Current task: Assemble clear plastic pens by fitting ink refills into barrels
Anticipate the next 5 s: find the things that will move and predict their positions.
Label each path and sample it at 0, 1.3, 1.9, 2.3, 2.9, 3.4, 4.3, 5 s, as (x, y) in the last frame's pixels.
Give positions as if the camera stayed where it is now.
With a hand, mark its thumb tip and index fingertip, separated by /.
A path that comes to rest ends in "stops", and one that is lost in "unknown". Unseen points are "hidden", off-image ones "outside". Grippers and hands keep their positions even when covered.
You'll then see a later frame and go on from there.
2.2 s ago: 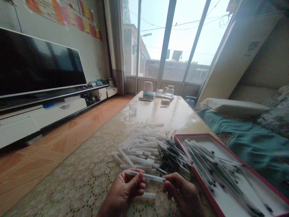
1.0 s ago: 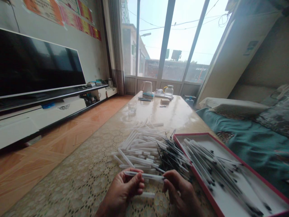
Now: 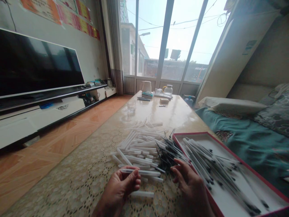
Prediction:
clear plastic pen barrel: (140, 172) (133, 163) (130, 163) (130, 163) (130, 163) (130, 163) (130, 163) hidden
clear plastic pen barrel: hidden hidden hidden (150, 173) (154, 201) (154, 200) (147, 188) (144, 177)
black-tipped ink refill: (171, 168) (182, 155) hidden hidden hidden hidden hidden hidden
left hand: (141, 171)/(138, 171) (132, 163)/(127, 153) (129, 163)/(125, 156) (142, 173)/(141, 165) (150, 200)/(145, 205) (145, 191)/(138, 216) (151, 187)/(151, 186) (142, 174)/(139, 175)
right hand: (174, 169)/(173, 162) (192, 163)/(192, 163) (202, 166)/(205, 172) (170, 180)/(169, 186) (159, 204)/(168, 215) (165, 198)/(173, 203) (155, 193)/(154, 196) (164, 179)/(164, 185)

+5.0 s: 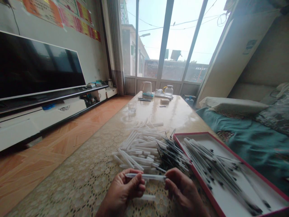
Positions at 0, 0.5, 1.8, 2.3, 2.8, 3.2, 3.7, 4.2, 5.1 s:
clear plastic pen barrel: (145, 177) (146, 177) (145, 176) (145, 177) (143, 173) (138, 169) (134, 166) (128, 165) (128, 165)
black-tipped ink refill: hidden hidden hidden hidden (165, 172) (166, 175) (179, 159) hidden hidden
left hand: (143, 174)/(140, 175) (143, 174)/(141, 175) (143, 175)/(141, 175) (143, 174)/(140, 175) (142, 170)/(139, 172) (137, 166)/(133, 167) (132, 165)/(127, 157) (128, 163)/(123, 156) (131, 165)/(130, 161)
right hand: (165, 179)/(165, 185) (166, 178)/(165, 190) (165, 179)/(163, 187) (165, 178)/(166, 192) (171, 174)/(169, 173) (171, 175)/(173, 182) (187, 162)/(187, 164) (201, 168)/(204, 173) (176, 177)/(174, 180)

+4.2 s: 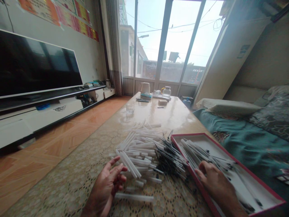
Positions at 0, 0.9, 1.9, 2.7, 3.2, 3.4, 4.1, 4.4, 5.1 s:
clear plastic pen barrel: hidden (156, 166) (150, 206) (165, 170) (145, 188) (143, 182) (140, 181) stops
left hand: (125, 165)/(121, 158) (128, 167)/(128, 162) (147, 206)/(139, 210) (142, 188)/(147, 174) (147, 193)/(148, 186) (139, 182)/(140, 181) (139, 180)/(136, 179) stops
right hand: (198, 169)/(200, 173) (173, 178)/(171, 181) (153, 209)/outside (168, 175)/(165, 178) (149, 195)/(152, 202) (162, 177)/(162, 197) (160, 182)/(161, 192) (162, 179)/(163, 197) (161, 181)/(162, 198)

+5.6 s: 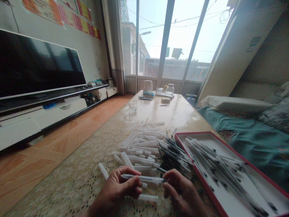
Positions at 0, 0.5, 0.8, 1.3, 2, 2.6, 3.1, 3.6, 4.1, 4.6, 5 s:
clear plastic pen barrel: (144, 178) (143, 179) (142, 177) (142, 176) (131, 168) hidden hidden hidden hidden hidden hidden
clear plastic pen barrel: hidden hidden hidden hidden hidden hidden (201, 158) (151, 177) (152, 201) (152, 198) (162, 177)
black-tipped ink refill: hidden hidden hidden (163, 180) (182, 155) hidden hidden hidden hidden hidden hidden
left hand: (142, 178)/(139, 177) (143, 177)/(139, 178) (139, 175)/(137, 175) (140, 175)/(138, 175) (128, 167)/(130, 160) (132, 167)/(136, 153) (130, 167)/(132, 156) (140, 183)/(143, 169) (147, 206)/(141, 205) (145, 202)/(138, 216) (137, 183)/(141, 180)
right hand: (164, 182)/(164, 188) (166, 178)/(166, 197) (165, 181)/(165, 186) (164, 181)/(164, 188) (188, 159)/(190, 160) (206, 160)/(205, 156) (205, 161)/(205, 164) (172, 180)/(171, 190) unknown

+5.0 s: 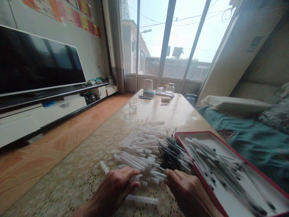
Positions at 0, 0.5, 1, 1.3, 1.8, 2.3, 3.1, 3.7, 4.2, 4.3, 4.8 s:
clear plastic pen barrel: (162, 175) (150, 189) (144, 178) (143, 177) (143, 177) (143, 177) (143, 177) (144, 177) (127, 163) (129, 168) (130, 172)
left hand: (137, 182)/(141, 178) (150, 196)/(151, 183) (142, 178)/(141, 176) (142, 177)/(141, 176) (143, 177)/(141, 176) (143, 177)/(141, 176) (143, 177)/(141, 176) (144, 177)/(141, 177) (126, 162)/(124, 163) (132, 168)/(129, 167) (127, 165)/(124, 154)
right hand: (168, 179)/(166, 180) (154, 196)/(157, 203) (166, 178)/(167, 196) (163, 181)/(165, 189) (164, 179)/(164, 192) (163, 181)/(162, 188) (163, 181)/(160, 187) (164, 183)/(164, 188) (189, 162)/(189, 167) (193, 161)/(192, 163) (202, 162)/(203, 163)

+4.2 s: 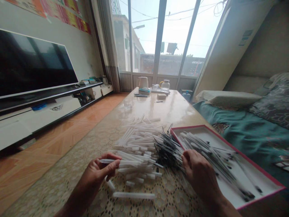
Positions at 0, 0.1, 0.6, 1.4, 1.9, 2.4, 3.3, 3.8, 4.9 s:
clear plastic pen barrel: (120, 162) (122, 167) (125, 171) (117, 169) stops
clear plastic pen barrel: hidden hidden hidden (196, 153) (151, 172) (148, 196) (157, 171) (144, 183) (140, 175)
left hand: (121, 161)/(119, 162) (127, 166)/(124, 166) (123, 164)/(120, 153) (124, 166)/(125, 158) (136, 183)/(139, 171) (142, 199)/(145, 189) (144, 187)/(149, 174) (147, 185)/(146, 183) (139, 174)/(136, 175)
right hand: (184, 156)/(184, 161) (187, 154)/(187, 156) (197, 155)/(197, 156) (193, 147)/(191, 147) (172, 164)/(168, 168) (154, 201)/(158, 208) (164, 178)/(159, 177) (153, 188)/(150, 190) (160, 174)/(162, 191)

